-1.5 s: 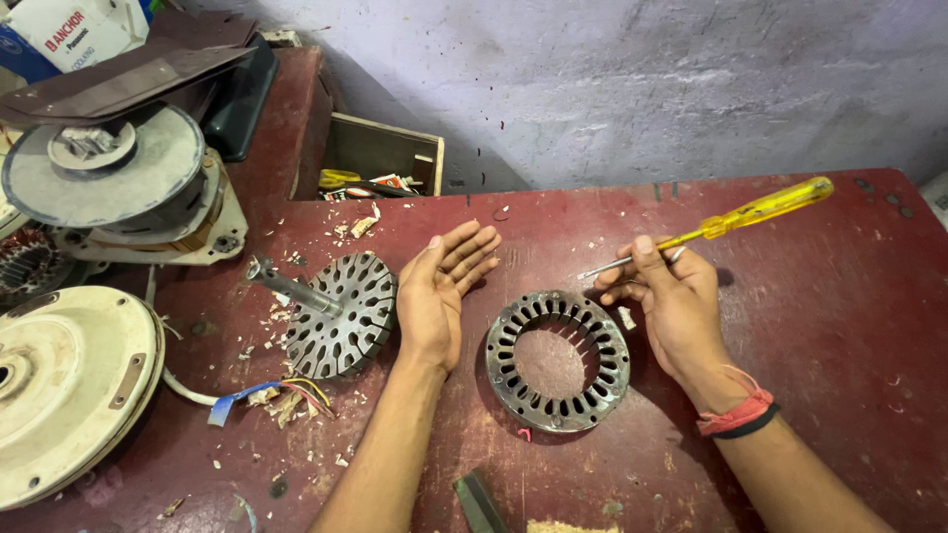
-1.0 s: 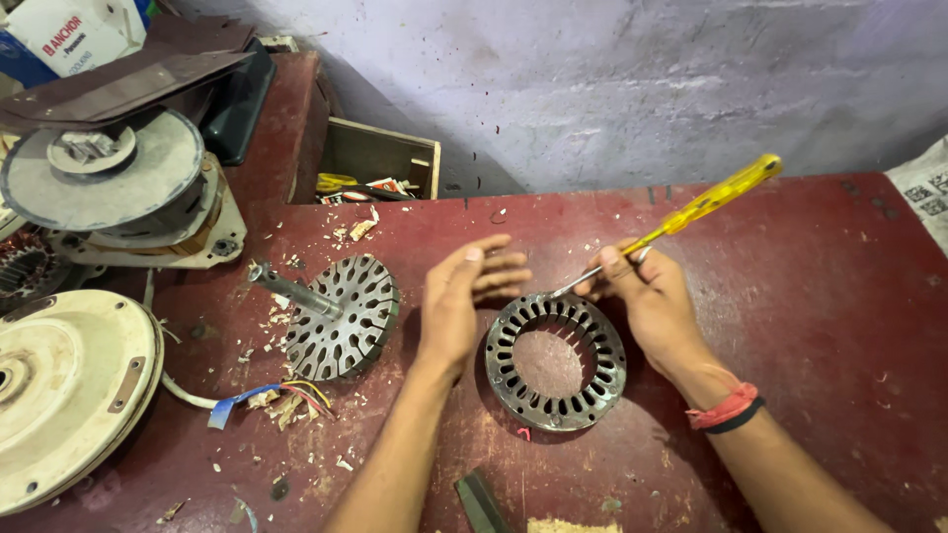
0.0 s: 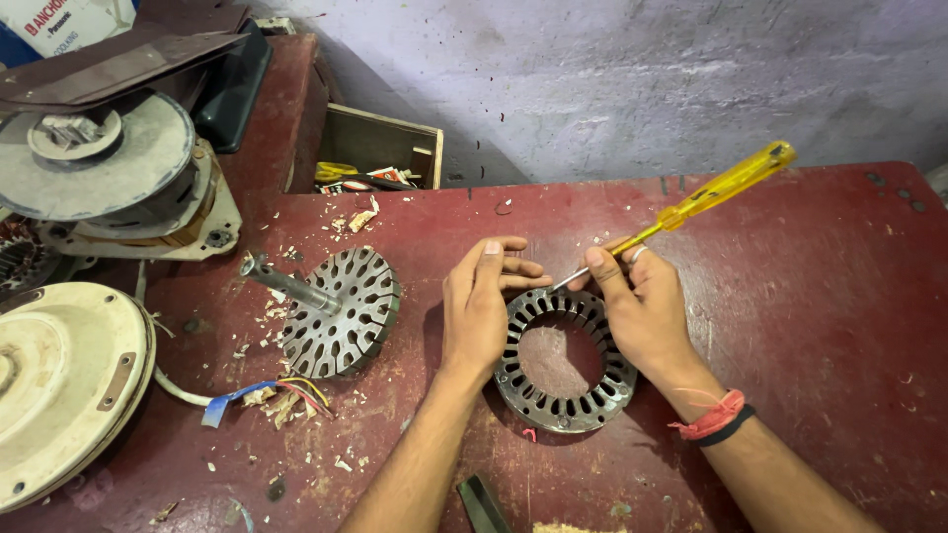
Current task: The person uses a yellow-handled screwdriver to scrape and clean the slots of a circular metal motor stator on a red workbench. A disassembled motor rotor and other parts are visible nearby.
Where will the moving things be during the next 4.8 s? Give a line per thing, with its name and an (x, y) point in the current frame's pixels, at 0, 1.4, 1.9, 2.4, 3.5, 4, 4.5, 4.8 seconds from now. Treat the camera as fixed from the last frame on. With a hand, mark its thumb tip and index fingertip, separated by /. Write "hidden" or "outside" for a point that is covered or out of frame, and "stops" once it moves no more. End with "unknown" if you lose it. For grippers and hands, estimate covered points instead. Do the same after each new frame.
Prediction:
yellow-handled screwdriver: (671, 218) (697, 306) (671, 371) (661, 400) (652, 402) (647, 392) stops
right hand: (594, 253)/(585, 265) (581, 295)/(584, 296) (569, 318)/(576, 311) (566, 327)/(576, 325) stops

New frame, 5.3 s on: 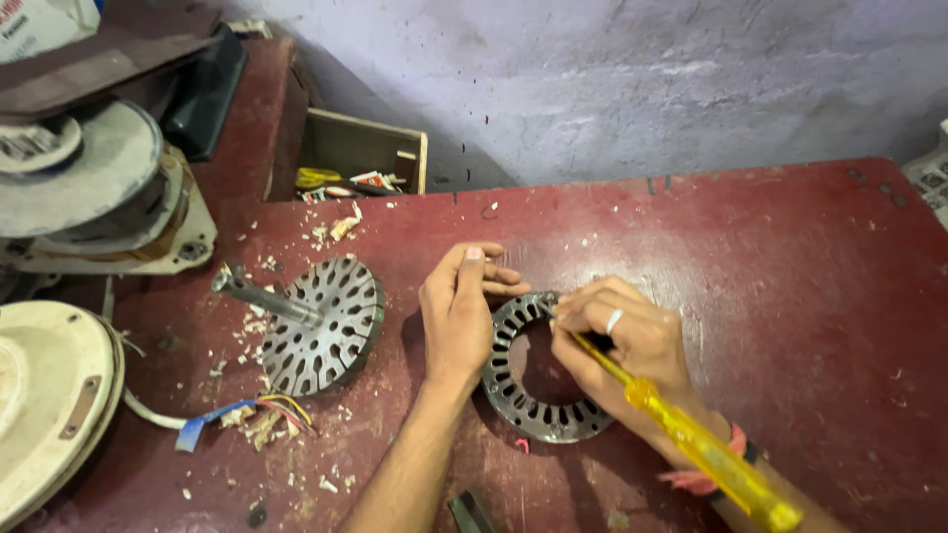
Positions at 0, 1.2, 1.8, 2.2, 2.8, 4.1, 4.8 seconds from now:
yellow-handled screwdriver: (647, 397) (651, 410) (648, 412) (650, 414) (651, 422) (648, 410) (638, 400)

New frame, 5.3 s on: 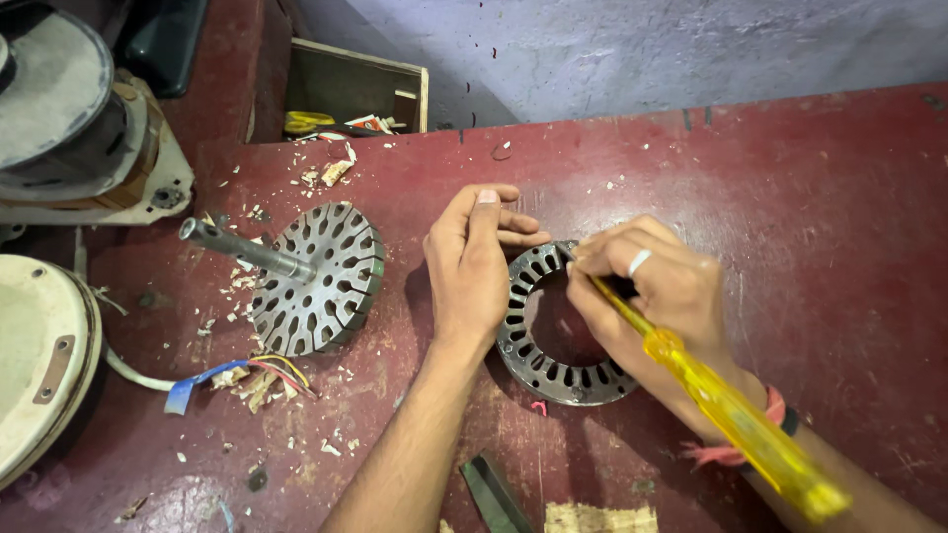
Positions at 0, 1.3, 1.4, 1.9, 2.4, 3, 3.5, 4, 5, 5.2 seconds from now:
yellow-handled screwdriver: (668, 351) (672, 376) (668, 349) (676, 370) (667, 383) (671, 373) (664, 388) (666, 368) (684, 391) (686, 392)

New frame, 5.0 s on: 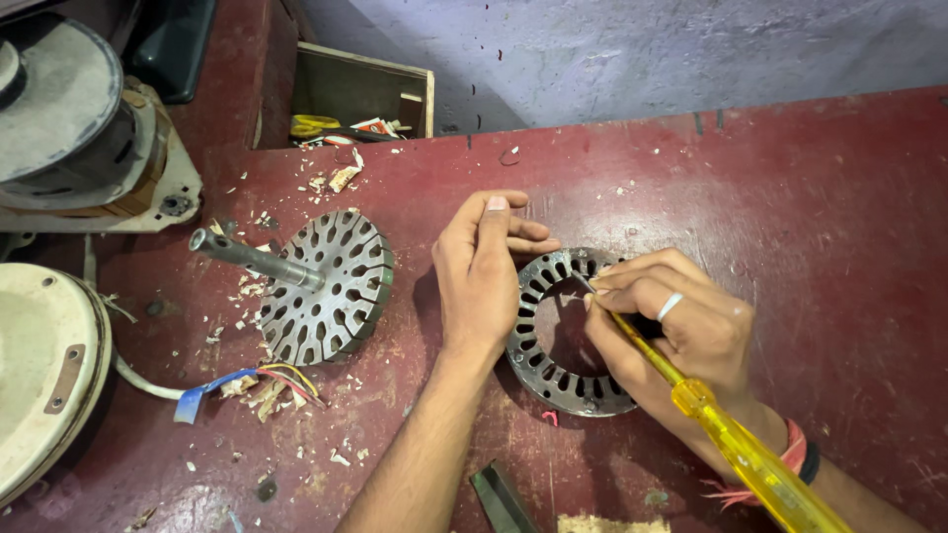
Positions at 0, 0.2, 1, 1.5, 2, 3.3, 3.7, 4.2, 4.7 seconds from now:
yellow-handled screwdriver: (695, 400) (697, 401) (713, 409) (698, 393) (702, 395) (707, 390) (706, 391) (704, 385) (691, 368)
right hand: (594, 303)/(605, 300) (595, 302)/(609, 303) (599, 307)/(613, 308) (589, 300)/(608, 301) (594, 297)/(614, 301) (595, 299)/(611, 301) (593, 296)/(612, 301) (593, 291)/(609, 297) (592, 285)/(604, 281)

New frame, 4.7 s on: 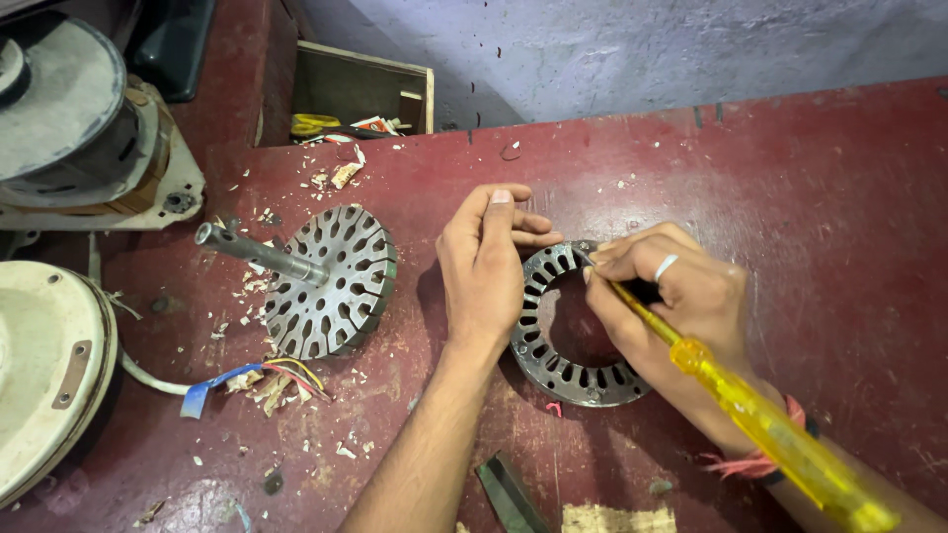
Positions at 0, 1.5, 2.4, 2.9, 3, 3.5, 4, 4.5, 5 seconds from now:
yellow-handled screwdriver: (695, 358) (688, 350) (702, 342) (701, 344) (701, 352) (702, 336) (701, 344) (704, 362) (712, 352)
right hand: (595, 277)/(607, 273) (596, 271)/(608, 269) (599, 264)/(611, 262) (590, 270)/(604, 269) (587, 270)/(601, 271) (597, 256)/(608, 255) (586, 271)/(600, 272) (590, 275)/(608, 276) (604, 263)/(616, 265)

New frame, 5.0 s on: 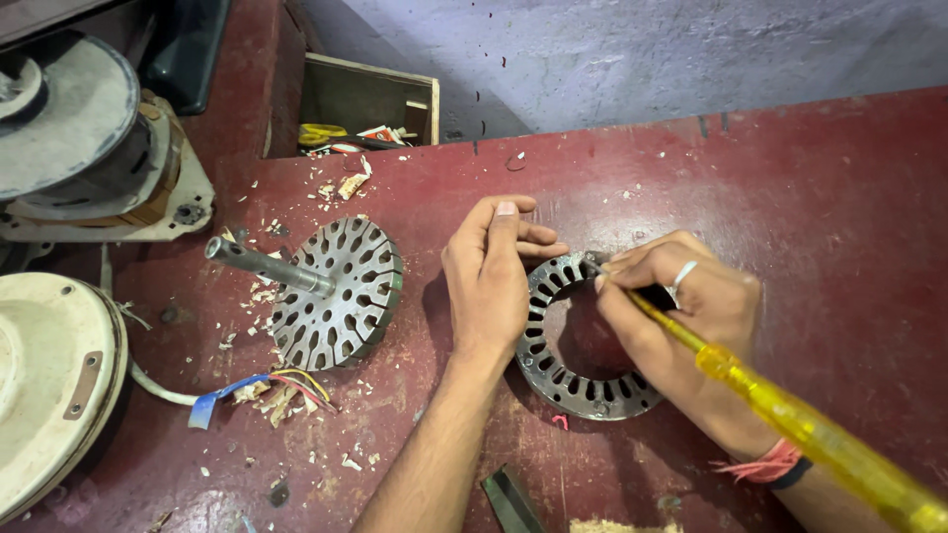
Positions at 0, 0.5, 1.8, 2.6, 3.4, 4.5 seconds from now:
right hand: (610, 275)/(622, 277) (611, 273)/(623, 275) (597, 295)/(607, 290) (594, 293)/(608, 287) (591, 294)/(607, 288) (599, 286)/(615, 284)

